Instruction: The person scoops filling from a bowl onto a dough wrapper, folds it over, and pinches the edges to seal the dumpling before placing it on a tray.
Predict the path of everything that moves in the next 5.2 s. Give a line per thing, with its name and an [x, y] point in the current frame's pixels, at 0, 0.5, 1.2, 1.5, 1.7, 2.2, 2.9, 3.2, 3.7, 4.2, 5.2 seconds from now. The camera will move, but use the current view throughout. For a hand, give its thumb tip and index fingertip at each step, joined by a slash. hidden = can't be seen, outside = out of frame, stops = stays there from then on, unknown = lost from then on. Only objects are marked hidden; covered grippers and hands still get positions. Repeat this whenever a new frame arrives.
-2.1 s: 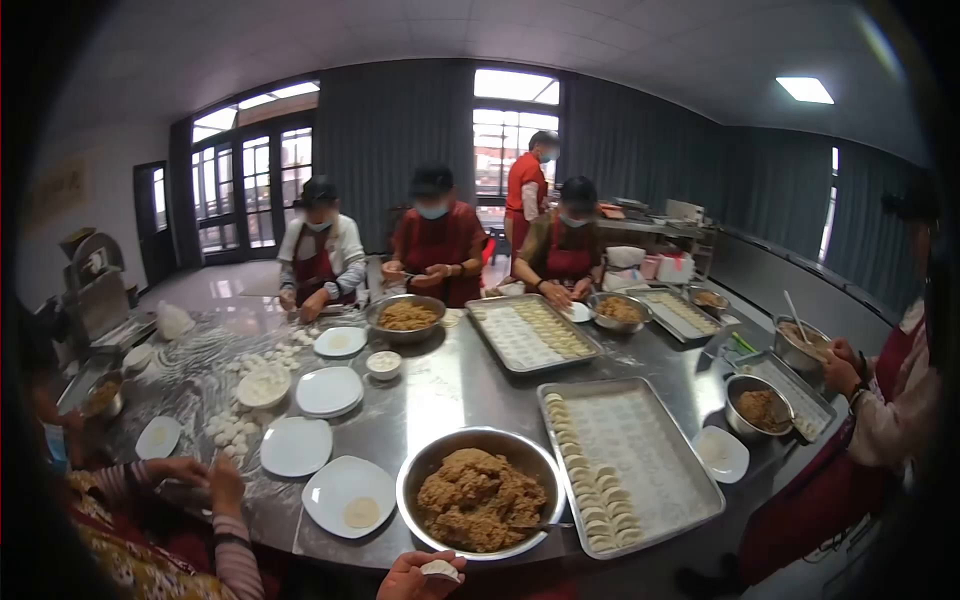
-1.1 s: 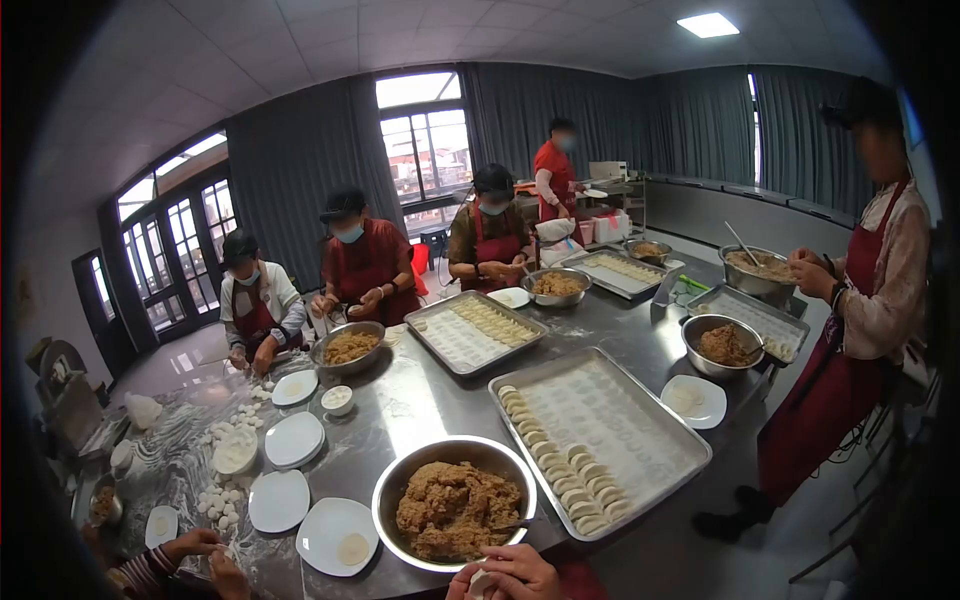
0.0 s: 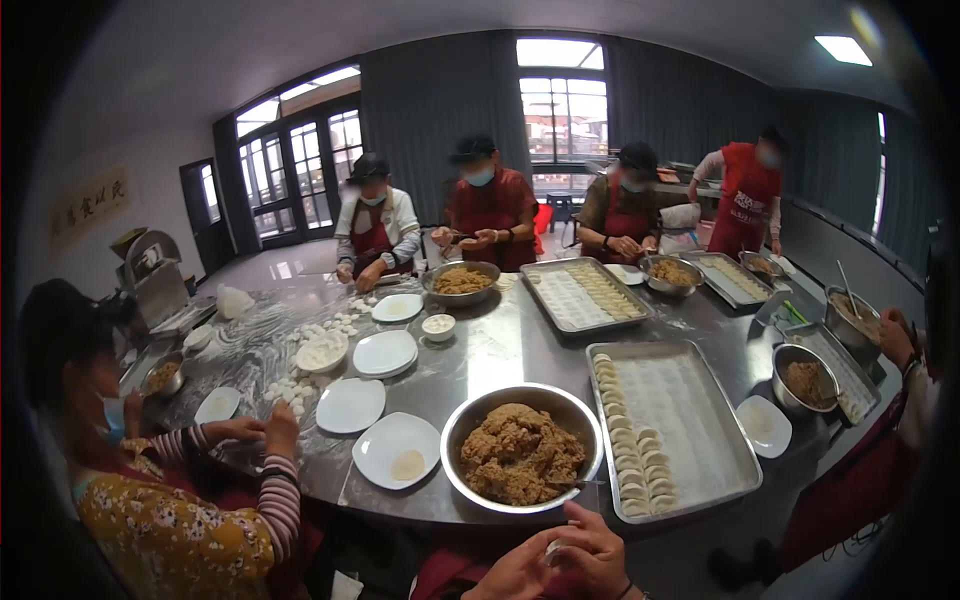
folded white dumpling: [555, 553] hidden hidden hidden hidden hidden [528, 511] [547, 508] [537, 500] [537, 505] [651, 421]
left hand: [540, 535]/[567, 529] [524, 532]/[562, 540] [530, 540]/[555, 549] [529, 539]/[553, 548] [529, 532]/[559, 544] [519, 520]/[550, 529] [501, 492]/[535, 490] [518, 493]/[552, 487] [499, 481]/[548, 485] [503, 477]/[547, 484] [376, 481]/[394, 475]
right hand: [570, 539]/[566, 527] [549, 560]/[540, 544] [535, 566]/[536, 560] [535, 561]/[530, 551] [536, 561]/[533, 550] [538, 545]/[532, 541] [531, 515]/[523, 493] [559, 496]/[551, 484] [547, 493]/[546, 474] [542, 516]/[540, 488] [652, 415]/[654, 413]

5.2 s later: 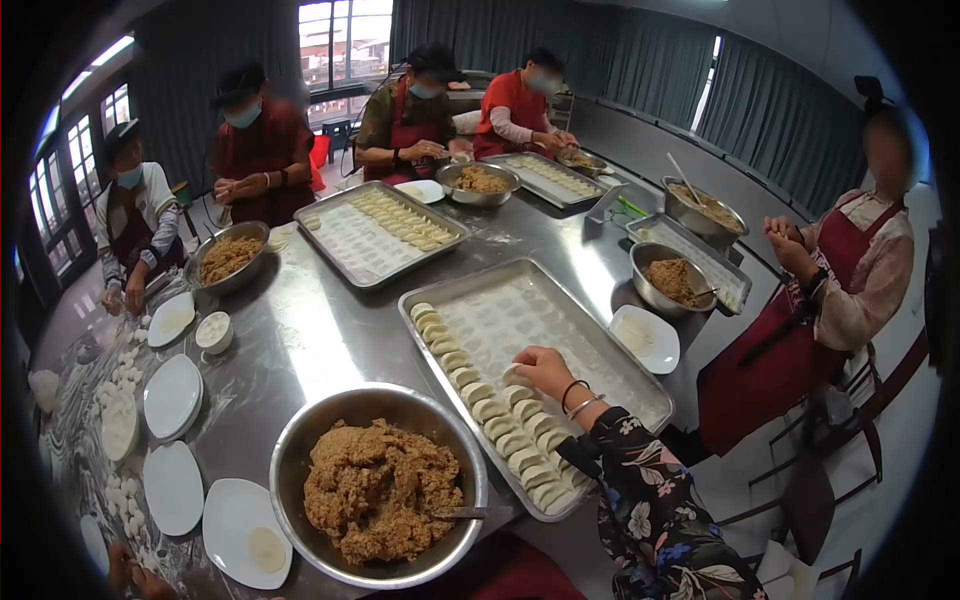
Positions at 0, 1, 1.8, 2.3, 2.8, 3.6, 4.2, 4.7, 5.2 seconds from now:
round dough wrapper: [266, 549] [266, 549] [266, 549] [259, 546] [243, 555] [292, 592] outside outside outside
flat metal filling spatula: [462, 513] [462, 513] [462, 513] [451, 532] [447, 498] [457, 518] [445, 517] [440, 516] [425, 510]
left hand: outside [216, 590]/[215, 574] [252, 529]/[253, 528] [250, 538]/[241, 530] [235, 558]/[230, 548] [277, 599]/[280, 580] outside/[312, 589] outside/[327, 591] outside/[326, 592]
right hand: [516, 369]/[516, 364] [512, 376]/[510, 371] [532, 487]/[516, 468] [460, 541]/[454, 536] [483, 521]/[475, 512] [475, 524]/[465, 516] [485, 524]/[474, 519] [475, 516]/[463, 512] [461, 500]/[445, 501]

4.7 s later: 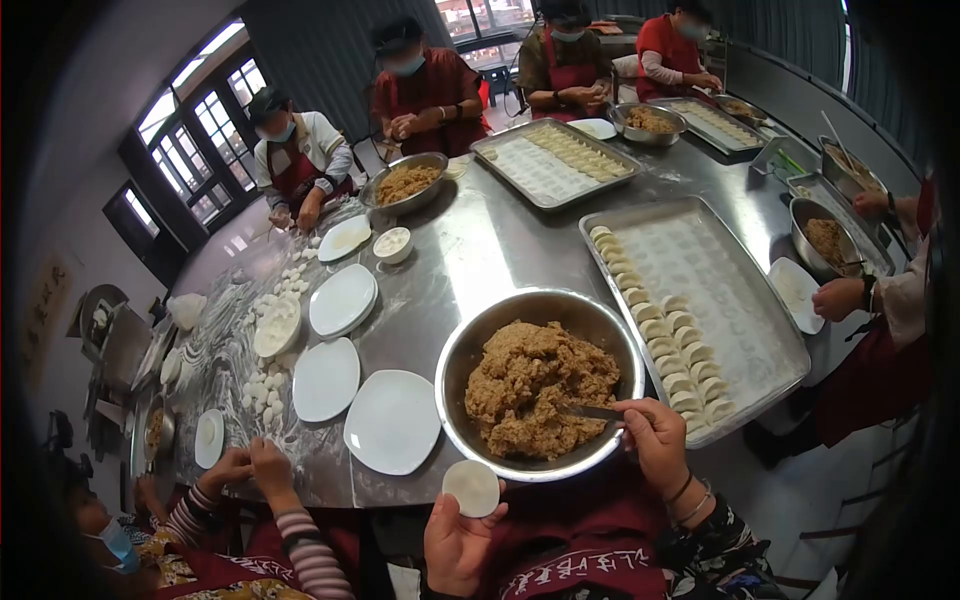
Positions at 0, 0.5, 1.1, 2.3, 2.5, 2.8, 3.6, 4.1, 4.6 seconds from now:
round dough wrapper: [471, 489] [468, 492] [476, 490] [491, 487] [485, 487] [479, 485] [469, 483] [457, 487] [453, 486]
flat metal filling spatula: [594, 412] [582, 406] [574, 405] [585, 432] [587, 425] [578, 417] [591, 406] [603, 420] [597, 427]
left hand: [443, 496]/[461, 474] [440, 498]/[460, 475] [450, 495]/[473, 473] [466, 493]/[484, 469] [462, 494]/[480, 470] [451, 493]/[472, 468] [431, 489]/[460, 465] [421, 494]/[451, 469] [419, 492]/[447, 470]
right hand: [628, 413]/[618, 409] [620, 396]/[604, 396] [609, 423]/[602, 410] [622, 427]/[608, 427] [626, 419]/[611, 418] [630, 415]/[615, 412] [635, 399]/[622, 398] [657, 409]/[644, 410] [649, 409]/[640, 415]

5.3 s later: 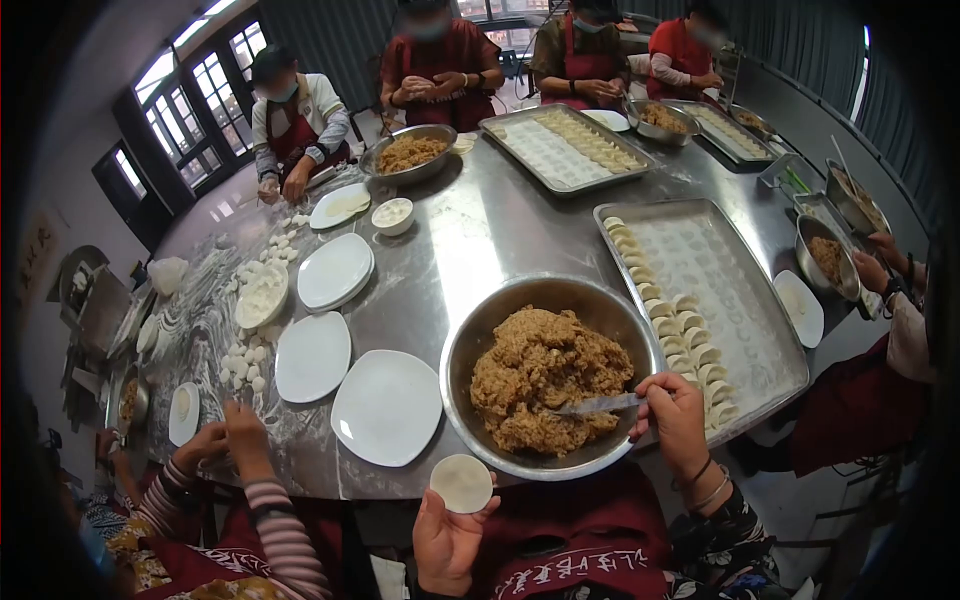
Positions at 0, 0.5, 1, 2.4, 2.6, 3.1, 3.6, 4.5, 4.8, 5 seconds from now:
round dough wrapper: [461, 483] [461, 483] [526, 453] [529, 472] [533, 474] [541, 476] [506, 475] [523, 493] stops
flat metal filling spatula: [600, 403] [605, 390] [641, 409] [581, 476] [589, 471] [589, 466] [623, 439] [622, 428] [624, 442] [645, 422]
left hand: [425, 490]/[452, 464] [425, 491]/[452, 465] [474, 457]/[515, 422] [460, 478]/[528, 440] [462, 481]/[531, 442] [466, 485]/[530, 443] [435, 488]/[494, 447] [457, 497]/[507, 471] stops
right hand: [651, 386]/[639, 391] [645, 381]/[633, 384] [679, 424]/[668, 407] [644, 469]/[632, 467] [652, 462]/[641, 463] [657, 444]/[645, 445] [701, 423]/[687, 423] [652, 424]/[641, 424] [674, 438]/[664, 437] [687, 424]/[679, 418]

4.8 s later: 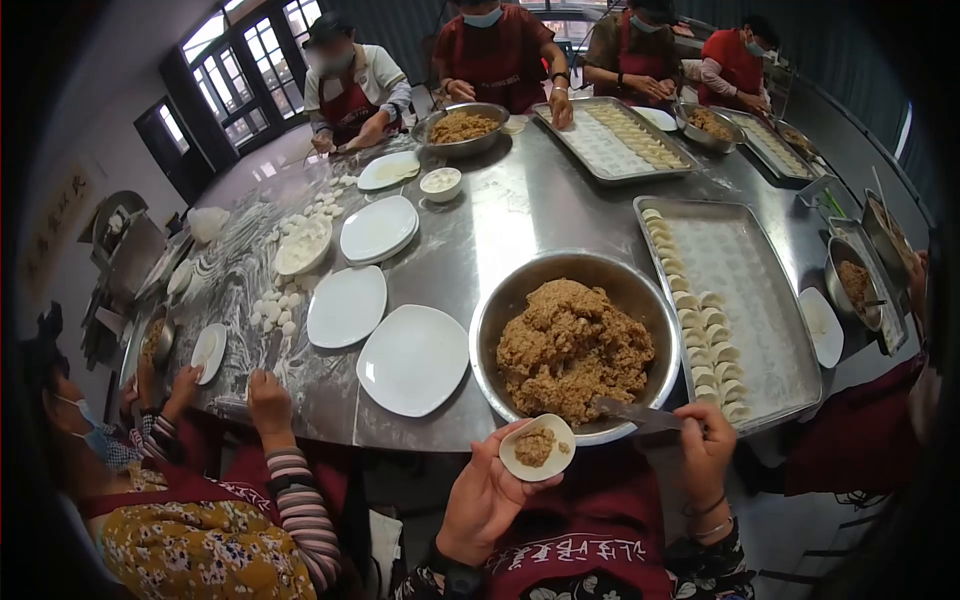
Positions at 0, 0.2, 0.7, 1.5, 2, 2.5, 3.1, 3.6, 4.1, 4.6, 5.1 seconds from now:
round dough wrapper: [537, 447] [537, 450] [553, 451] [578, 472] [564, 478] [560, 465] [560, 466] [557, 469] [552, 466] [556, 477] [555, 474]
flat metal filling spatula: [638, 414] [658, 396] [644, 381] [652, 383] stops
left hand: [470, 439]/[527, 422] [476, 441]/[530, 425] [492, 438]/[544, 425] [584, 485]/[588, 449] [581, 486]/[589, 455] [559, 482]/[564, 443] [568, 482]/[570, 443] [569, 483]/[570, 448] [560, 477]/[555, 446] [565, 487]/[568, 456] [558, 481]/[562, 454]
right hand: [685, 417]/[676, 415] [699, 405]/[692, 398] [680, 381]/[681, 369] [594, 487]/[598, 477] [583, 478]/[581, 464] [583, 475]/[584, 456] [584, 477]/[588, 463] [581, 474]/[589, 460] [584, 474]/[587, 463] [577, 483]/[584, 471] [574, 484]/[579, 473]

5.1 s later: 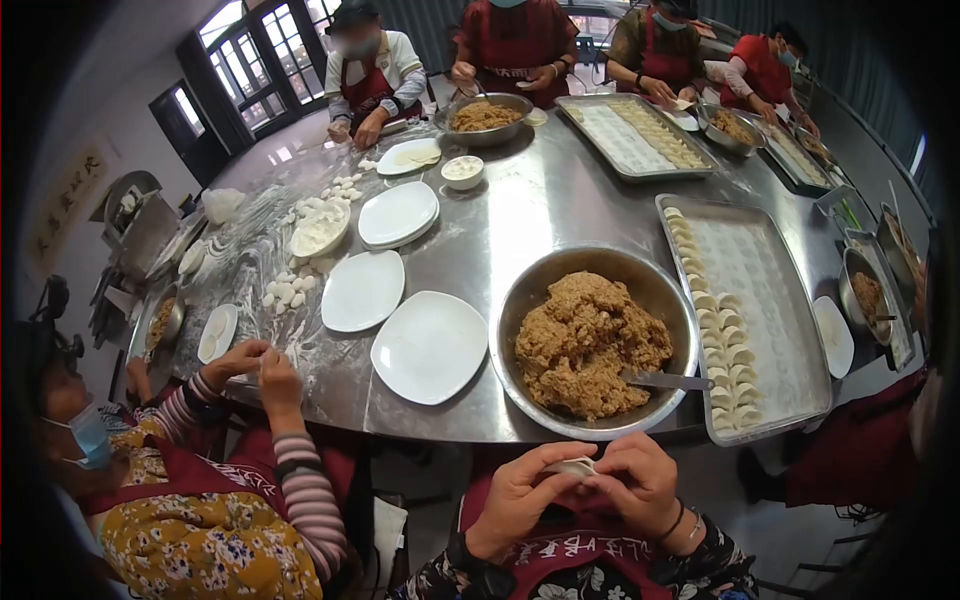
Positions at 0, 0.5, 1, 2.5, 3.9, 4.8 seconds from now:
right hand: [592, 479]/[598, 468] [590, 476]/[598, 462] [588, 472]/[596, 461] [582, 463]/[591, 454] [585, 462]/[591, 452] [576, 482]/[571, 471]

